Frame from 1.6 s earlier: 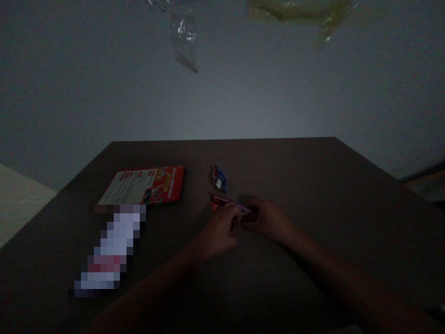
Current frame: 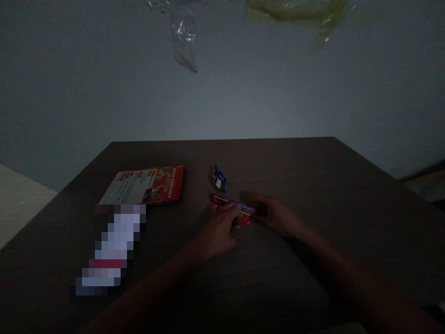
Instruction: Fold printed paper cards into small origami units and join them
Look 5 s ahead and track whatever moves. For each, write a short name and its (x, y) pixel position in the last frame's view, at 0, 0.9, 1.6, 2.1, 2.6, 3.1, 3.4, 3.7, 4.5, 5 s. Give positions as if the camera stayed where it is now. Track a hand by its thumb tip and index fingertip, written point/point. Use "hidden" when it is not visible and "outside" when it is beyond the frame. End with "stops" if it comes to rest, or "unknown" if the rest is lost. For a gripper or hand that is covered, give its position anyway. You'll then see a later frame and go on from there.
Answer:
red printed folded paper: (235, 210) (240, 211) (243, 203) (241, 198) (241, 200) (243, 204) (243, 205) (240, 204) stops
left hand: (231, 229)/(239, 227) (213, 216)/(220, 212) (221, 212)/(222, 209) (220, 210)/(224, 206) (220, 207)/(223, 206) (222, 214)/(229, 210) (223, 214)/(230, 211) (221, 210)/(224, 209) (222, 213)/(220, 202) (221, 211)/(222, 210)
right hand: (253, 217)/(246, 209) (259, 213)/(258, 197) (264, 203)/(268, 188) (259, 207)/(255, 203) (259, 204)/(255, 206) (258, 210)/(251, 205) (258, 210)/(250, 206) (259, 207)/(252, 207) (257, 211)/(257, 211) (258, 210)/(256, 207)

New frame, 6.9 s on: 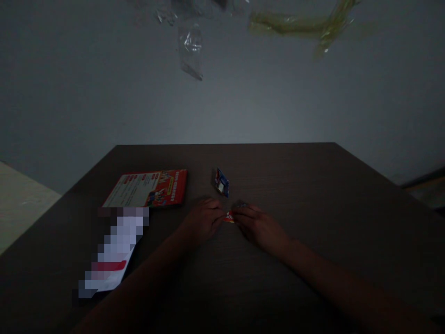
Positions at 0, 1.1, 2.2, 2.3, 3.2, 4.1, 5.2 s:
left hand: (225, 217)/(226, 220) (220, 215)/(217, 214) (223, 215)/(221, 213) (223, 214)/(221, 213) (227, 213)/(225, 210) (220, 218)/(218, 216) (229, 210)/(227, 209)

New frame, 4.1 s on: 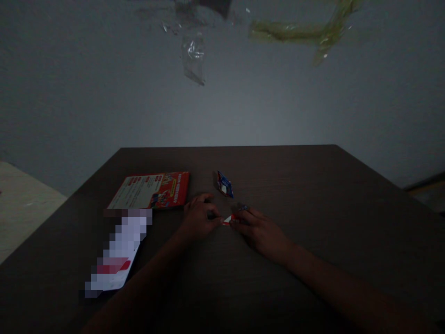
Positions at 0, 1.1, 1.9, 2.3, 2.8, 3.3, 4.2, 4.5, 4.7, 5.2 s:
red printed folded paper: (234, 218) (235, 217) (242, 219) (241, 216) (239, 210) (239, 210) (242, 212) (244, 220) stops
left hand: (222, 219)/(220, 218) (230, 212)/(229, 211) (237, 226)/(234, 219) (231, 220)/(227, 210) (228, 223)/(245, 208) (228, 224)/(247, 206) (234, 226)/(247, 208) (244, 234)/(248, 217) (244, 231)/(247, 218) (246, 229)/(249, 222)
right hand: (240, 232)/(228, 224) (242, 231)/(227, 224) (262, 210)/(255, 206) (260, 216)/(254, 208) (255, 213)/(252, 203) (255, 212)/(252, 204) (252, 209)/(250, 206) (251, 216)/(253, 205) (252, 218)/(252, 206) (253, 221)/(245, 214)

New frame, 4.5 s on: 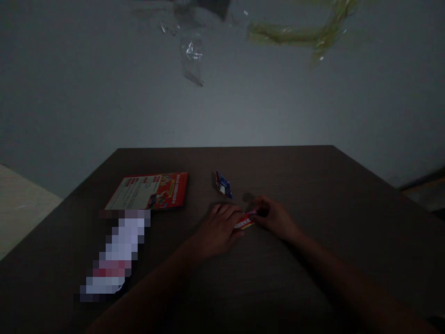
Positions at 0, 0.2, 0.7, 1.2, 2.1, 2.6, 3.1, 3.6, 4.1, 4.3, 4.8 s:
left hand: (243, 234)/(247, 217) (243, 231)/(246, 218) (245, 229)/(248, 223) (245, 229)/(247, 222) (243, 228)/(251, 223) stops
right hand: (250, 216)/(252, 205) (251, 218)/(251, 206) (252, 221)/(244, 214) (257, 232)/(244, 221) (258, 229)/(251, 226) (258, 220)/(260, 219) (256, 218)/(257, 218) (252, 215)/(255, 216) (256, 218)/(256, 217) (249, 214)/(250, 213) (257, 228)/(256, 226)

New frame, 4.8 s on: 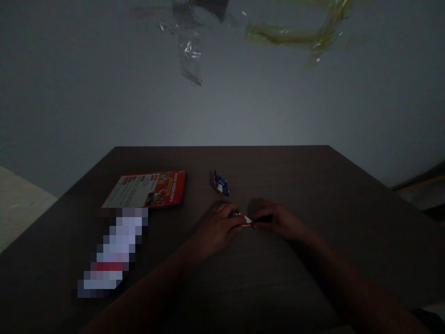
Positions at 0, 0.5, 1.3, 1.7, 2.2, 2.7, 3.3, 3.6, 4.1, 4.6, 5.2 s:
red printed folded paper: (243, 219) (242, 220) (238, 214) (238, 216) (237, 219) (234, 222) (234, 226) (233, 228) (230, 228) (242, 207) (243, 211)
left hand: (242, 228)/(248, 223) (242, 224)/(246, 219) (228, 219)/(229, 214) (229, 218)/(227, 220) (230, 216)/(232, 214) (227, 214)/(232, 209) (226, 219)/(236, 208) (225, 218)/(235, 207) (222, 213)/(231, 204) (232, 218)/(233, 206) (240, 225)/(243, 221)
right hand: (254, 225)/(252, 224) (249, 224)/(248, 223) (249, 217)/(247, 216) (248, 219)/(246, 218) (247, 216)/(243, 213) (242, 219)/(236, 212) (240, 224)/(232, 217) (236, 237)/(230, 214) (233, 240)/(227, 222) (245, 219)/(240, 214) (248, 215)/(243, 212)

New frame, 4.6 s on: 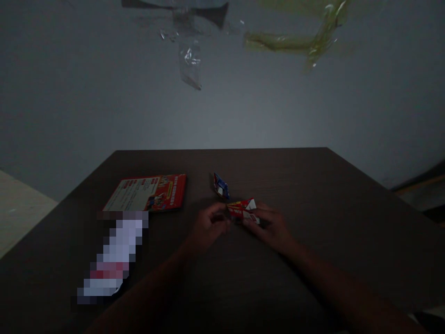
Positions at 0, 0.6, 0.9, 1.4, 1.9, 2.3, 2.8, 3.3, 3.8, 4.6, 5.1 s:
red printed folded paper: (243, 211) (243, 214) (243, 217) (244, 219) (238, 217) (234, 223) (234, 224) (236, 226) (236, 226) (239, 223) (238, 224)
left hand: (232, 222)/(233, 209) (241, 228)/(243, 224) (241, 229)/(244, 224) (242, 231)/(245, 226) (236, 221)/(239, 219) (239, 221)/(240, 224) (239, 222)/(240, 224) (241, 224)/(241, 226) (239, 222)/(239, 228) (237, 224)/(232, 224) (231, 220)/(228, 215)
right hand: (245, 223)/(240, 218) (248, 218)/(244, 216) (252, 215)/(249, 213) (251, 213)/(256, 205) (250, 212)/(250, 211) (248, 219)/(244, 217) (246, 216)/(245, 219) (245, 219)/(244, 222) (245, 219)/(243, 222) (248, 218)/(247, 220) (248, 220)/(249, 220)

